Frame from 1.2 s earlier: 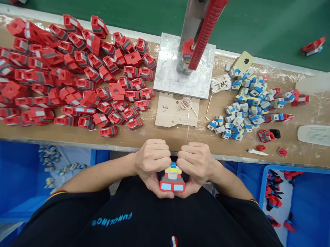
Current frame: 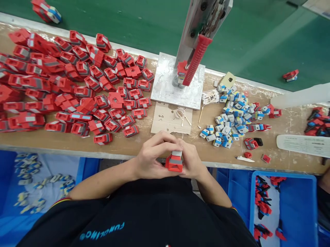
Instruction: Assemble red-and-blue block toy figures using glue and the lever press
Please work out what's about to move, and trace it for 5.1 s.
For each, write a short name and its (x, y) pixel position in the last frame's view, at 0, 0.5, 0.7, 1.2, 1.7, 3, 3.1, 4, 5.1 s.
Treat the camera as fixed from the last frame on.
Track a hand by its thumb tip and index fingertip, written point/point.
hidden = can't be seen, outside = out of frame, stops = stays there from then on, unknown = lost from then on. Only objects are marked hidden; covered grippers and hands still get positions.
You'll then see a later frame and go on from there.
red-and-blue block toy figure: (175, 161) (175, 165) (177, 156) (181, 143) (189, 130) (226, 56) (275, 57) stops
red-and-blue block toy figure: (181, 69) (181, 69) (181, 69) (181, 69) (181, 69) (181, 69) (181, 69) (170, 71) (224, 104)
red-handled press lever: (196, 60) (196, 60) (196, 60) (196, 60) (196, 60) (196, 60) (196, 60) hidden outside
left hand: (187, 171)/(181, 151) (189, 176)/(184, 155) (184, 178)/(182, 149) (182, 154)/(172, 141) (180, 141)/(176, 131) (124, 117)/(125, 115) (136, 107)/(137, 101) (171, 82)/(173, 67) (162, 118)/(163, 98)
right hand: (168, 166)/(167, 151) (171, 172)/(168, 151) (171, 164)/(174, 146) (180, 160)/(176, 134) (179, 144)/(182, 127) (225, 65)/(227, 56) (204, 94)/(205, 83) unknown

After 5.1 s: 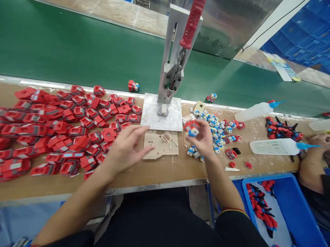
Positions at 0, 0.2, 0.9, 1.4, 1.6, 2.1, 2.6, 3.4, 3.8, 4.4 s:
red-and-blue block toy figure: (192, 129) (195, 102) (189, 95) stops
red toy body block: (130, 142) (130, 142) (133, 141) (151, 123) (149, 127) (154, 133) (160, 139) (157, 136) (154, 134) (157, 136)
thin wooden glue swab: (174, 141) (174, 141) (174, 141) (170, 139) (169, 138) (180, 130) (168, 137) (176, 136) (172, 134) (166, 137)
left hand: (152, 144)/(151, 128) (134, 139)/(136, 132) (130, 144)/(131, 142) (155, 126)/(148, 120) (155, 133)/(148, 123) (161, 138)/(155, 130) (166, 144)/(163, 136) (164, 142)/(161, 134) (161, 138)/(158, 132) (162, 141)/(162, 135)
right hand: (184, 137)/(192, 121) (189, 104)/(191, 98) (195, 88)/(196, 92) (166, 141)/(167, 144) (166, 135)/(165, 138) (180, 129)/(184, 131) (170, 135)/(175, 137) (175, 134)/(179, 137) (172, 133)/(176, 136) (167, 136)/(171, 140)

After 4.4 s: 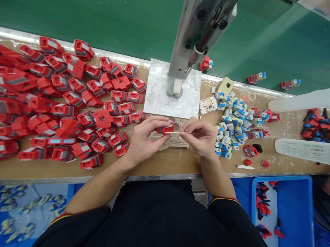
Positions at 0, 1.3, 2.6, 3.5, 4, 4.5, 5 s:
red toy body block: (166, 128) (156, 119) (163, 129) (157, 126) (177, 131) (180, 95) (163, 72)
blue-and-white toy head block: hidden (224, 104) (178, 137) (165, 136) hidden hidden hidden
thin wooden glue swab: (177, 132) (184, 132) stops
left hand: (172, 135)/(172, 127) (163, 127)/(153, 110) (169, 143)/(166, 118) (173, 149)/(167, 119) (175, 145)/(180, 124) (186, 122)/(181, 87) (169, 85)/(164, 65)
right hand: (180, 133)/(184, 136) (222, 109)/(218, 105) (171, 143)/(173, 128) (166, 142)/(162, 132) (171, 139)/(170, 119) (175, 106)/(186, 97) (228, 45)/outside

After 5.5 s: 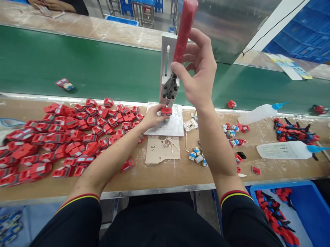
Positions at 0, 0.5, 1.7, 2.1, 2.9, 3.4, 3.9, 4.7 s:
red-handled press lever: (185, 31) (178, 99) (174, 112) (171, 112) (168, 109) (168, 110) (168, 116) (167, 110)
left hand: (167, 117)/(167, 108) (168, 118)/(167, 112) (168, 118)/(170, 107) (168, 118)/(169, 108) (167, 118)/(170, 106) (167, 118)/(170, 106) (167, 118)/(170, 108) (161, 118)/(165, 108)
right hand: (168, 62)/(180, 32) (169, 96)/(169, 78) (169, 114)/(174, 99) (169, 116)/(165, 109) (169, 112)/(165, 108) (169, 114)/(162, 108) (163, 126)/(162, 122) (177, 125)/(179, 116)

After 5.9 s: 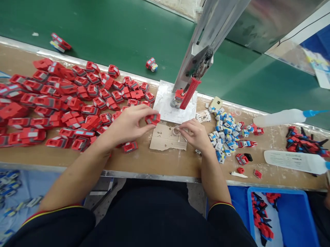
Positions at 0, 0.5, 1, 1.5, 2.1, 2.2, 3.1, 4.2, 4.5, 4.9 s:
red toy body block: (153, 119) (160, 117) (163, 121) (169, 132) (170, 134) (169, 133) (165, 128) (165, 128) (166, 129) (168, 130)
thin wooden glue swab: (181, 134) (184, 129) (192, 122) (182, 127) (179, 128) (179, 128) (183, 129) (182, 130) (187, 128) (179, 130)
left hand: (156, 124)/(161, 118) (159, 117)/(159, 112) (167, 126)/(162, 114) (175, 139)/(174, 128) (175, 140)/(175, 130) (175, 139)/(174, 130) (170, 132)/(170, 125) (168, 131)/(170, 125) (170, 132)/(171, 126) (172, 134)/(173, 128)
right hand: (179, 128)/(177, 131) (183, 128)/(184, 131) (199, 122)/(204, 124) (189, 127)/(193, 130) (184, 128)/(188, 131) (185, 128)/(189, 131) (182, 130)/(182, 132) (181, 129)/(181, 131) (191, 127)/(196, 131) (185, 128)/(189, 131)

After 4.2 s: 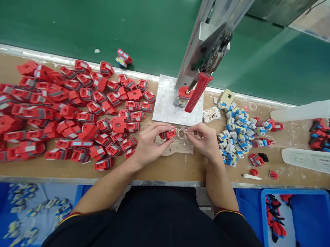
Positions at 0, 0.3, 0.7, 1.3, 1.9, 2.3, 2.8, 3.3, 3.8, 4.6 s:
thin wooden glue swab: (188, 133) (194, 134) (184, 137) (183, 138) (185, 138) (185, 137) (184, 136) (194, 137) (190, 139) (190, 139)
left hand: (172, 137)/(174, 131) (174, 138)/(175, 132) (176, 140)/(177, 134) (176, 140)/(177, 134) (174, 140)/(177, 134) (173, 139)/(177, 134) (174, 140)/(177, 135) (175, 143)/(176, 135) (172, 141)/(172, 128) (175, 146)/(173, 132)
right hand: (186, 132)/(187, 134) (199, 133)/(204, 136) (191, 137)/(196, 138) (188, 137)/(193, 139) (189, 136)/(196, 139) (189, 136)/(195, 139) (188, 135)/(195, 138) (196, 136)/(201, 140) (227, 139)/(226, 136) (218, 142)/(212, 138)

